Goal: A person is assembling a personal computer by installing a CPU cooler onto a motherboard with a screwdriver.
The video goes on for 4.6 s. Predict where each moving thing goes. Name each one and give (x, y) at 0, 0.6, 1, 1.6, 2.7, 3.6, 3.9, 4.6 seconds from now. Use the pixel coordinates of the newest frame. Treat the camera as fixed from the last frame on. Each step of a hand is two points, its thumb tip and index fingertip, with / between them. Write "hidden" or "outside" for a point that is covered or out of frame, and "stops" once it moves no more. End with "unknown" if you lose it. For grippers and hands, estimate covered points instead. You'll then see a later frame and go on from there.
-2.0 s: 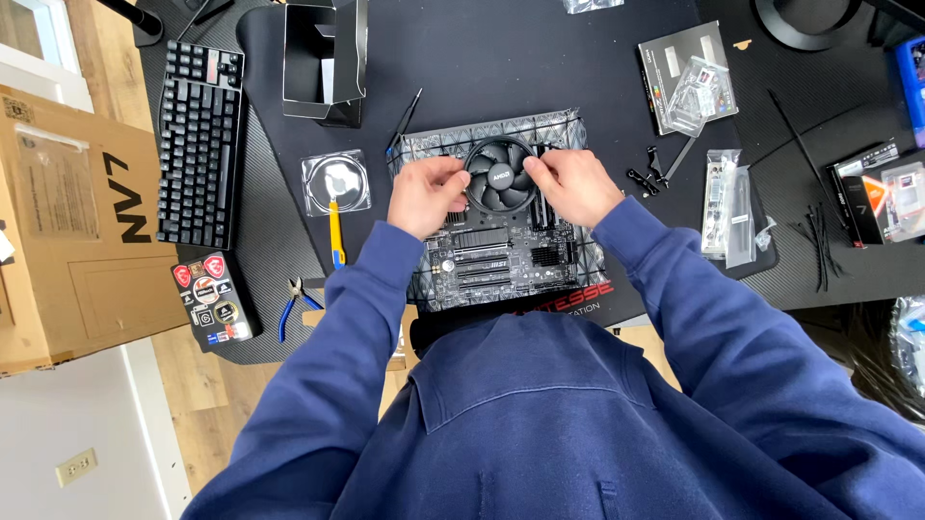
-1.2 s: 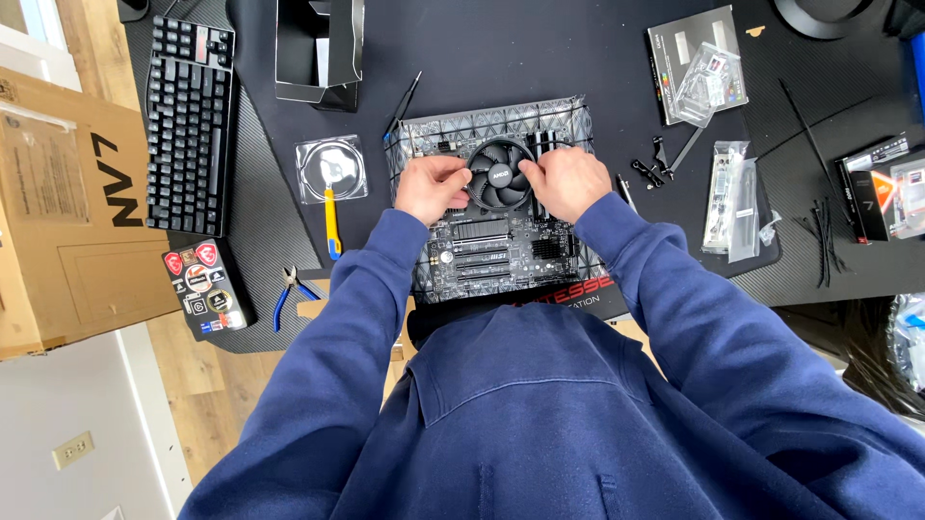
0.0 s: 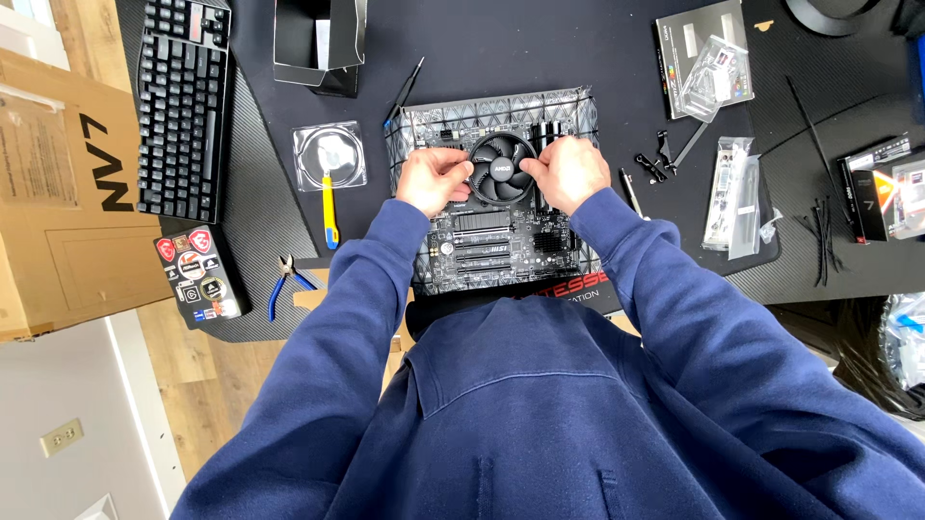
white-handled screwdriver: (632, 194) (632, 194) (632, 194) (632, 194) (632, 194) (640, 217) (683, 280) (748, 355)
left hand: (470, 166)/(468, 159) (468, 167)/(468, 160) (471, 169)/(468, 161) (473, 171)/(463, 164) (475, 189)/(471, 178) (550, 240)/(551, 240) (650, 232)/(653, 187) (645, 216)/(645, 215)

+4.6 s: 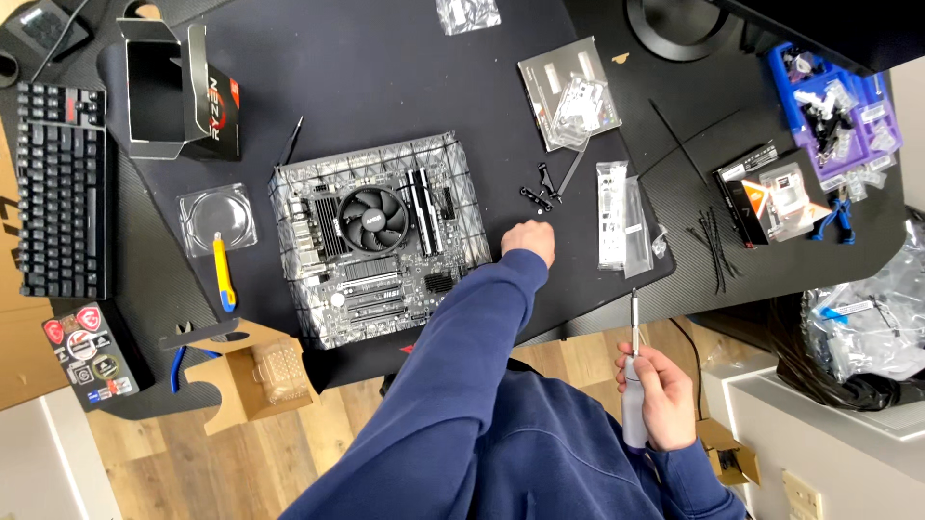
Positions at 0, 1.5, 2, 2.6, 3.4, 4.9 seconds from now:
white-handled screwdriver: (634, 381) (320, 339) (301, 294) (315, 275) (337, 271) (341, 266)
left hand: (538, 249)/(542, 247) (272, 372)/(296, 354) (292, 313)/(290, 285) (313, 291)/(305, 270) (335, 277)/(320, 265) (344, 284)/(328, 272)
right hand: (637, 359)/(617, 348) (389, 296)/(385, 276) (388, 267)/(344, 198) stops

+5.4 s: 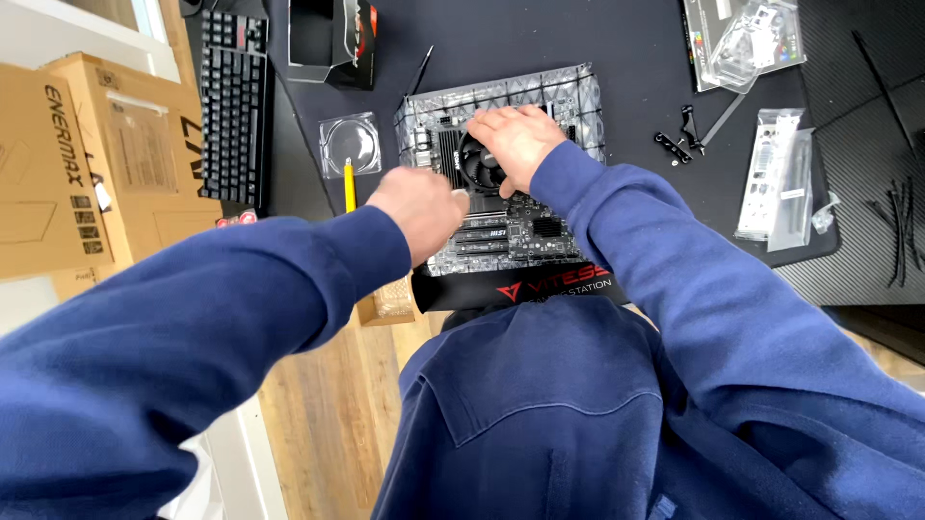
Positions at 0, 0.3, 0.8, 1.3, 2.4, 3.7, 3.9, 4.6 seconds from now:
white-handled screwdriver: (460, 199) (465, 202) (437, 222) (370, 155) (494, 114) (505, 117) (501, 117) (501, 129)
left hand: (447, 214)/(449, 209) (459, 208)/(443, 199) (403, 246)/(421, 224) (353, 182)/(363, 148) (478, 128)/(484, 113) (500, 131)/(487, 115) (501, 126)/(483, 116) (469, 131)/(492, 120)
right hand: (510, 201)/(474, 129) (509, 200)/(474, 128) (512, 202)/(475, 130) (635, 177)/(642, 165) (547, 241)/(561, 232) (567, 230)/(566, 224) (636, 227)/(627, 225) (755, 275)/(761, 282)

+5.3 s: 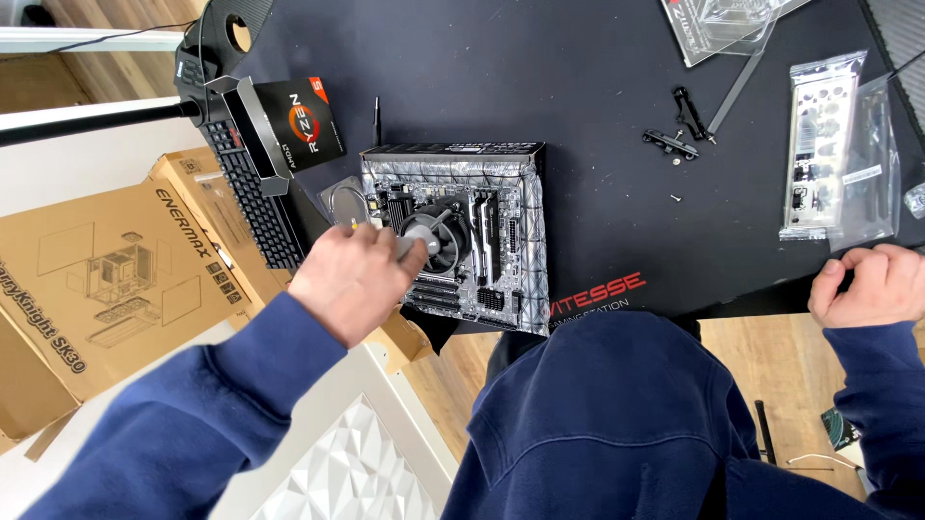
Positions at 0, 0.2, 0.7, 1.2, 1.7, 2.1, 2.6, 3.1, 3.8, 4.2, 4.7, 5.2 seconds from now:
left hand: (391, 265)/(411, 237) (393, 270)/(411, 239) (401, 276)/(402, 247) (402, 274)/(402, 235) (403, 269)/(408, 240) (401, 240)/(400, 241) (404, 239)/(405, 240) (409, 254)/(408, 243) (386, 260)/(411, 235) (391, 268)/(416, 234) (397, 261)/(403, 243) (403, 247)/(399, 237)

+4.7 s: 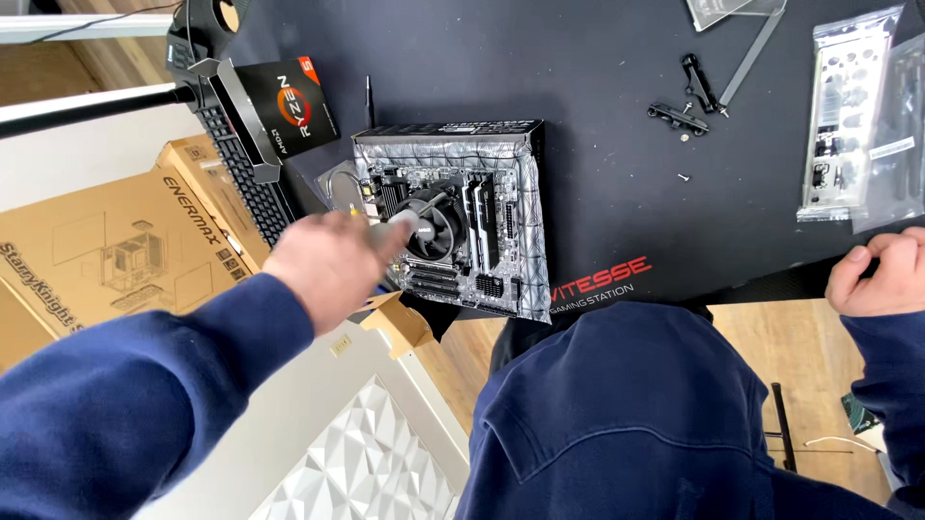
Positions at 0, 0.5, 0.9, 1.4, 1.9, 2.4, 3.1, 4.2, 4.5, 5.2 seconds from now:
white-handled screwdriver: (399, 225) (394, 223) (392, 224) (411, 228) (417, 240) (383, 322) (347, 411) (385, 361) (386, 337) (436, 275)
motherboard on anti-static bag and box: (451, 230) (451, 230) (451, 230) (451, 230) (451, 230) (451, 230) (455, 221) (478, 176) stops
left hand: (385, 249)/(392, 230) (391, 234)/(390, 224) (389, 239)/(390, 228) (399, 267)/(397, 223) (417, 270)/(390, 239) (380, 287)/(337, 284) (329, 442)/(333, 415) (387, 386)/(373, 352) (387, 358)/(380, 323) (423, 299)/(415, 282)
right hand: (866, 251)/(875, 259) (861, 254)/(872, 257) (863, 254)/(872, 259) (862, 254)/(872, 261) (870, 253)/(879, 258) (871, 248)/(885, 249) (501, 342)/(546, 289) (576, 244)/(592, 201) (671, 233)/(684, 240) (664, 249)/(683, 268)

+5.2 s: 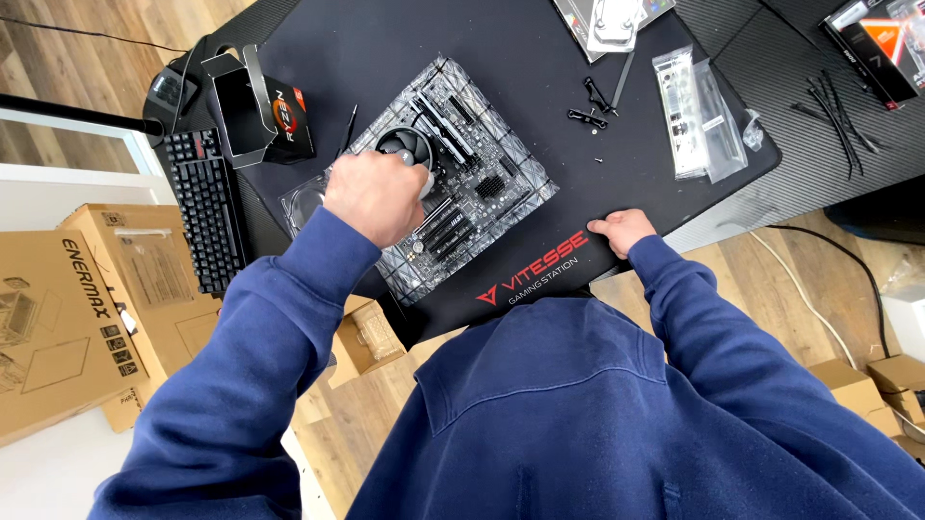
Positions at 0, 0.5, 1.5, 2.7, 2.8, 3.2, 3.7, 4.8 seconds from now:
left hand: (412, 207)/(405, 191) (424, 185)/(415, 178) (410, 199)/(412, 178) (426, 190)/(420, 174) (411, 199)/(418, 182) (409, 200)/(420, 183) (398, 195)/(419, 191) (420, 191)/(423, 169)

